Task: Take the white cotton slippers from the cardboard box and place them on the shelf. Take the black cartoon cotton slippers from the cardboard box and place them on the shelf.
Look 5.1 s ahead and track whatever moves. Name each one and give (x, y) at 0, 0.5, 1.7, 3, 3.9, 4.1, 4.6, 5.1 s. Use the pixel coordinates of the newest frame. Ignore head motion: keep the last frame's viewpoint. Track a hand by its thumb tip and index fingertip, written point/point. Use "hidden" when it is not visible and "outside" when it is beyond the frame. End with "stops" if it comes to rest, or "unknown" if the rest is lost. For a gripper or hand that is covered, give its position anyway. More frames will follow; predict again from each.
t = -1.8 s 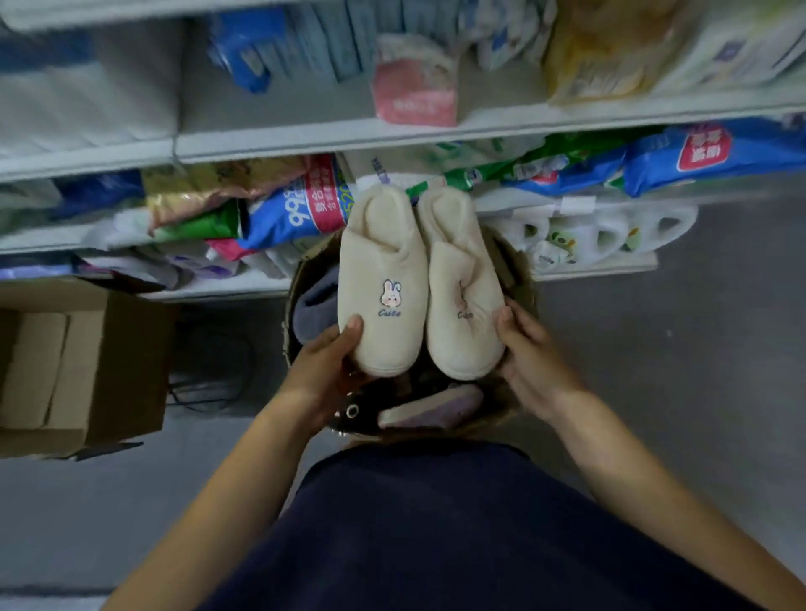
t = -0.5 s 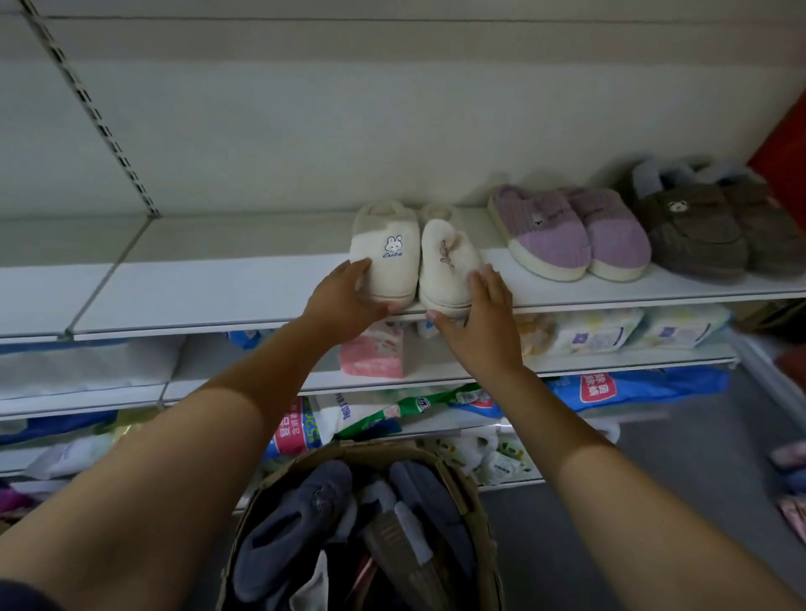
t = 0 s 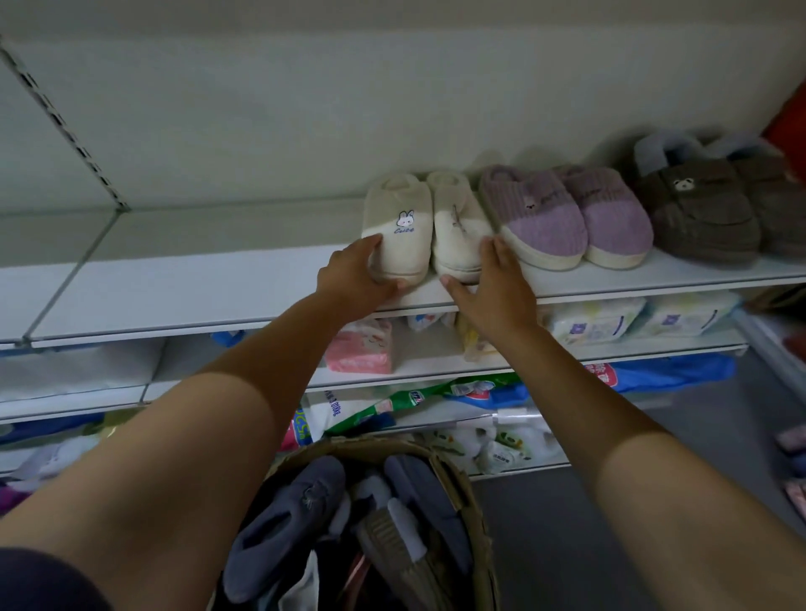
black cartoon cat slipper: (302, 586) (302, 586) outside outside outside outside outside (135, 343)
black cartoon cat slipper: hidden hidden outside outside outside outside (234, 527) (279, 314)
left hand: (407, 284)/(376, 236) (361, 383)/(349, 341) outside outside outside outside (45, 564)/(122, 514) (205, 327)/(185, 340)
right hand: (446, 275)/(489, 236) (432, 376)/(446, 336) outside outside outside/(415, 605) outside (325, 531)/(322, 493) (326, 295)/(326, 310)

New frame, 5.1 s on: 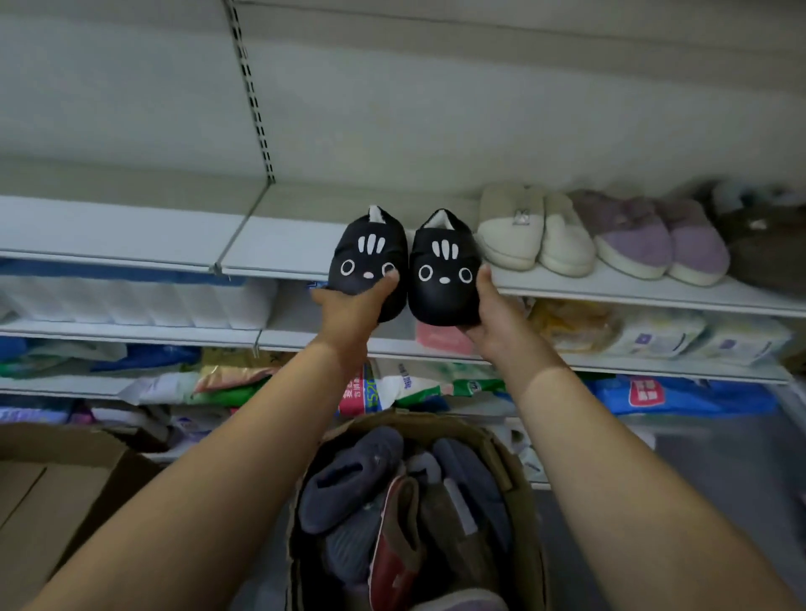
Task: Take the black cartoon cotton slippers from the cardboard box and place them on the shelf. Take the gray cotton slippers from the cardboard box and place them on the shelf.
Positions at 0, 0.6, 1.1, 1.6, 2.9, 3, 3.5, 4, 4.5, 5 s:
black cartoon cat slipper: (369, 262) (379, 217) stops
black cartoon cat slipper: (445, 267) (444, 221) stops
gray ribbed bear slipper: (355, 539) (355, 539) (355, 539) (355, 539) (363, 526) (365, 528) (371, 526) (365, 530) (364, 527) (346, 500)
gray ribbed bear slipper: (423, 469) (423, 469) (423, 469) (423, 469) (423, 469) (423, 469) (423, 469) (420, 477) (427, 462) (426, 451)
red fur-lined slipper: (395, 542) (395, 542) (395, 542) (395, 542) (401, 568) (400, 574) (383, 556) stops
left hand: (396, 265)/(351, 281) (397, 245)/(348, 251) (399, 247)/(341, 221) (369, 384)/(356, 351) (361, 555)/(349, 560) (358, 548)/(348, 565) (351, 525)/(347, 542) (334, 519)/(337, 534) (332, 521)/(336, 542) (299, 544)/(301, 557)
right hand: (475, 260)/(461, 276) (425, 250)/(467, 231) (426, 243)/(469, 212) (429, 397)/(435, 355) (419, 576)/(423, 568) (412, 589)/(420, 578) (413, 490)/(419, 487) (403, 514)/(413, 499) (419, 474)/(433, 477) (406, 459)/(419, 458)

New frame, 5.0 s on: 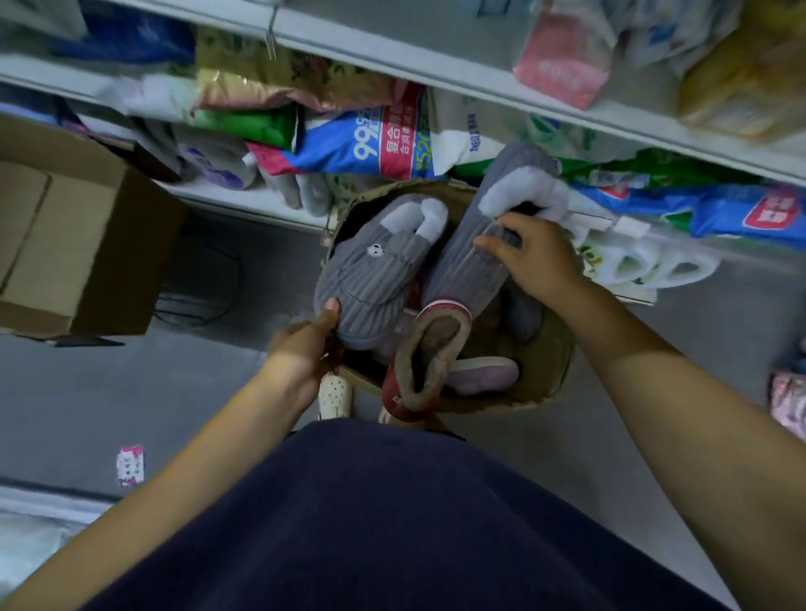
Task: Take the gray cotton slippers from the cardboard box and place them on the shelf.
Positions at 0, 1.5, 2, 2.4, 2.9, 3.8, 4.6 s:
gray ribbed bear slipper: (378, 268) (314, 338) (322, 349) (294, 318) outside outside outside
gray ribbed bear slipper: (491, 233) (396, 374) (400, 371) (409, 364) (351, 145) outside outside
left hand: (338, 303)/(339, 314) (282, 373)/(282, 375) (286, 384)/(286, 384) (266, 374)/(280, 374) (72, 184)/(108, 189) outside outside
right hand: (475, 237)/(487, 239) (399, 404)/(424, 406) (368, 420)/(378, 421) (399, 429)/(406, 409) (332, 306)/(340, 244) outside outside

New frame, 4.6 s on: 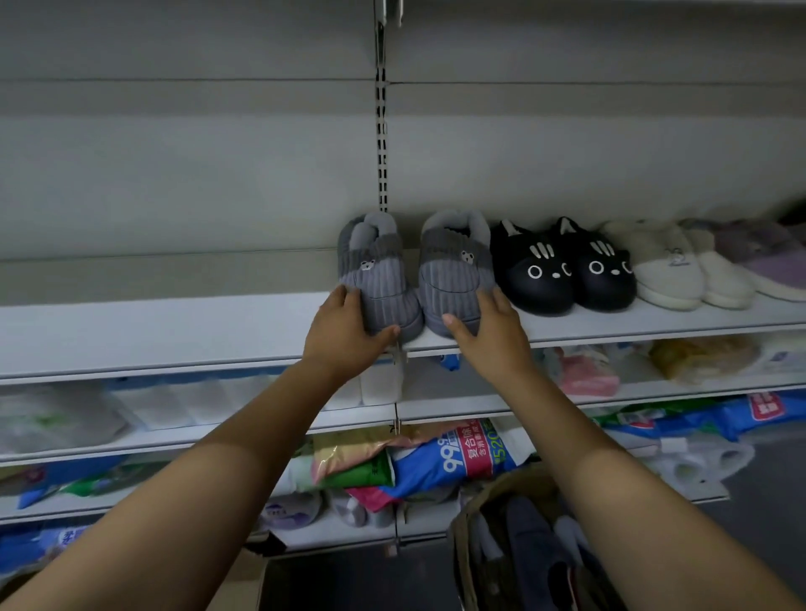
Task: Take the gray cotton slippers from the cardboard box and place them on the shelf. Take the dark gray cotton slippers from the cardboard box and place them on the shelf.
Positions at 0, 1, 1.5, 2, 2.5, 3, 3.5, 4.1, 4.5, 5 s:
dark gray rabbit slipper: (535, 548) (535, 548) (535, 548) (543, 563) (541, 563) (527, 587) outside outside outside (369, 581)
dark gray rabbit slipper: (617, 534) (617, 534) (617, 534) (603, 526) (603, 535) (610, 575) outside outside outside (490, 589)
left hand: (400, 329)/(366, 301) (523, 588)/(503, 529) (593, 603)/(551, 569) (536, 516)/(508, 522) (529, 536)/(510, 541) (506, 578)/(494, 587) outside outside outside outside
right hand: (447, 315)/(481, 288) outside/(664, 579) (708, 607)/(709, 593) (614, 505)/(610, 482) (598, 522)/(610, 535) (587, 545)/(622, 561) (581, 601)/outside outside outside outside

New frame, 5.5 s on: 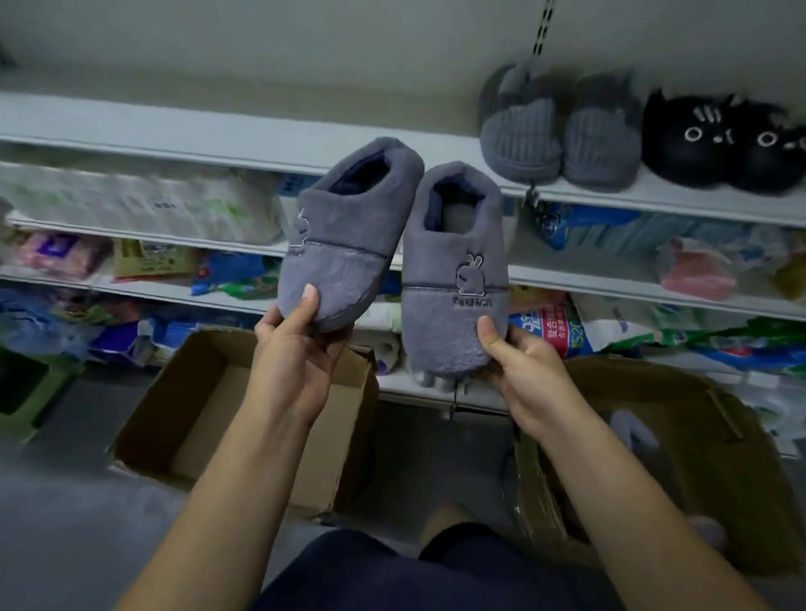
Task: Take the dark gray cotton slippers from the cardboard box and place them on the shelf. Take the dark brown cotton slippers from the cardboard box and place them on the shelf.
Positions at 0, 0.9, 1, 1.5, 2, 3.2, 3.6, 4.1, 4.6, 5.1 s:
dark gray rabbit slipper: (349, 234) (369, 108) (371, 110) (377, 107) (376, 107) (370, 116) stops
dark gray rabbit slipper: (456, 267) (440, 126) (440, 127) (441, 118) (442, 117) (441, 124) stops
brown ribbed bear slipper: (640, 447) (640, 447) (640, 447) (640, 447) (640, 447) (640, 447) (640, 447) (645, 457) (625, 459) (647, 453)
brown ribbed bear slipper: (547, 418) (547, 418) (547, 418) (547, 418) (547, 418) (547, 418) (547, 418) (548, 433) (522, 438) (538, 436)
left hand: (316, 292)/(301, 286) (400, 141)/(346, 124) (400, 148)/(347, 131) (408, 136)/(360, 132) (399, 139)/(355, 125) (514, 461)/(505, 414) (595, 494)/(574, 447) (599, 468)/(571, 458) (551, 463)/(546, 485) (579, 458)/(571, 477)
right hand: (478, 320)/(470, 318) (424, 135)/(454, 143) (420, 147)/(458, 146) (424, 156)/(461, 117) (436, 154)/(463, 123) (622, 494)/(650, 462) (703, 537)/(718, 517) (676, 480)/(680, 470) (643, 486)/(649, 479) (667, 455)/(677, 465)

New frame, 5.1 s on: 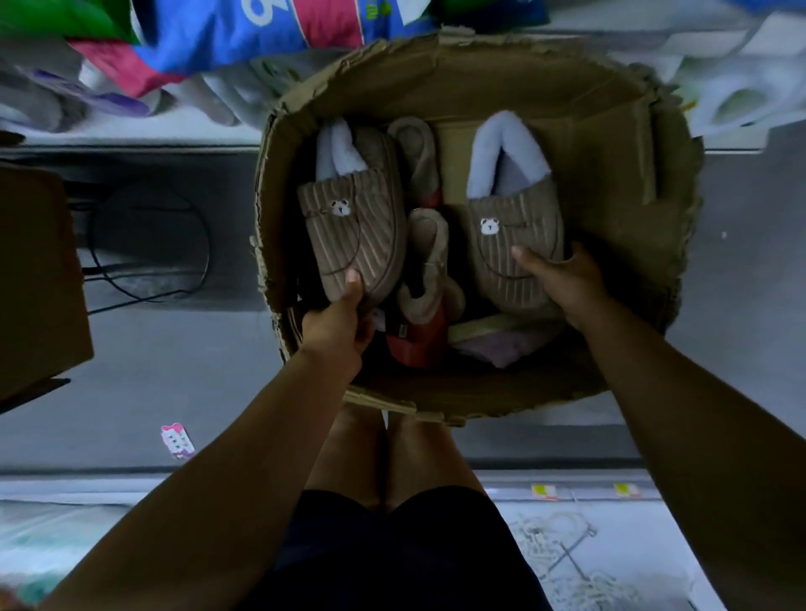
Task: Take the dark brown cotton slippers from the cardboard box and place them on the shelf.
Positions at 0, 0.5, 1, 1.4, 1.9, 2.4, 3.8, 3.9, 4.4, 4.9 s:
brown ribbed bear slipper: (514, 217) (436, 319) (428, 450) (415, 355) (398, 354) outside hidden hidden hidden hidden
brown ribbed bear slipper: (354, 214) (321, 235) (390, 267) (506, 297) (511, 317) (283, 286) hidden hidden hidden hidden
left hand: (362, 274)/(357, 296) (317, 329)/(325, 320) (390, 407)/(387, 382) (420, 418)/(381, 419) (378, 411)/(385, 415) outside unknown
right hand: (512, 245)/(545, 238) (438, 348)/(444, 328) (463, 393)/(460, 380) (504, 406)/(511, 380) (527, 412)/(513, 394) (200, 583)/(238, 482) unknown

